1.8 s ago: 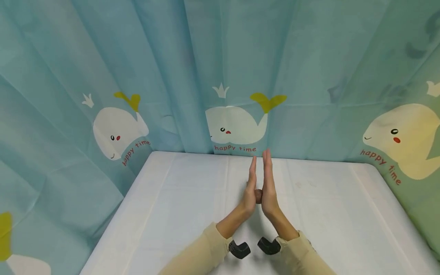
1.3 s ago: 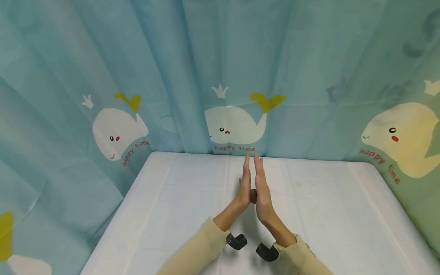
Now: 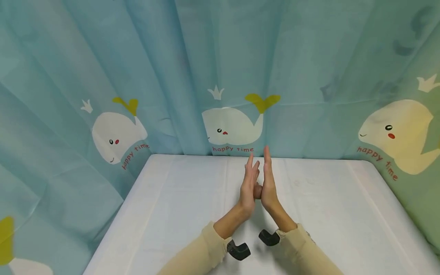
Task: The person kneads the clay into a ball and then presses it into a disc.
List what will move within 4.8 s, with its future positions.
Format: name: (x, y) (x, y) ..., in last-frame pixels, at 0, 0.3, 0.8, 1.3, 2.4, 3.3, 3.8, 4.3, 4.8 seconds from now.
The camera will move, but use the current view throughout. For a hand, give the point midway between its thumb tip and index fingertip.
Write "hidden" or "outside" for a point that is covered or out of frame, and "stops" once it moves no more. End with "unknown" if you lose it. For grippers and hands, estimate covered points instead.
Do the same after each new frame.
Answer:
brown clay lump: (258, 192) (250, 195) (249, 197) (251, 196) (257, 192) (258, 192) (252, 194) stops
right hand: (265, 157) (256, 166) (255, 170) (257, 169) (262, 157) (267, 155) (257, 164) stops

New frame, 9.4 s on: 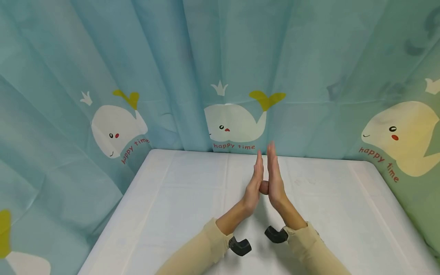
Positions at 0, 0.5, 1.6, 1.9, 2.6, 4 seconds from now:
left hand: (259, 158) (256, 157) (252, 155) (249, 154) (243, 157) (227, 164)
right hand: (272, 152) (265, 155) (265, 159) (266, 158) (268, 159) (296, 167)

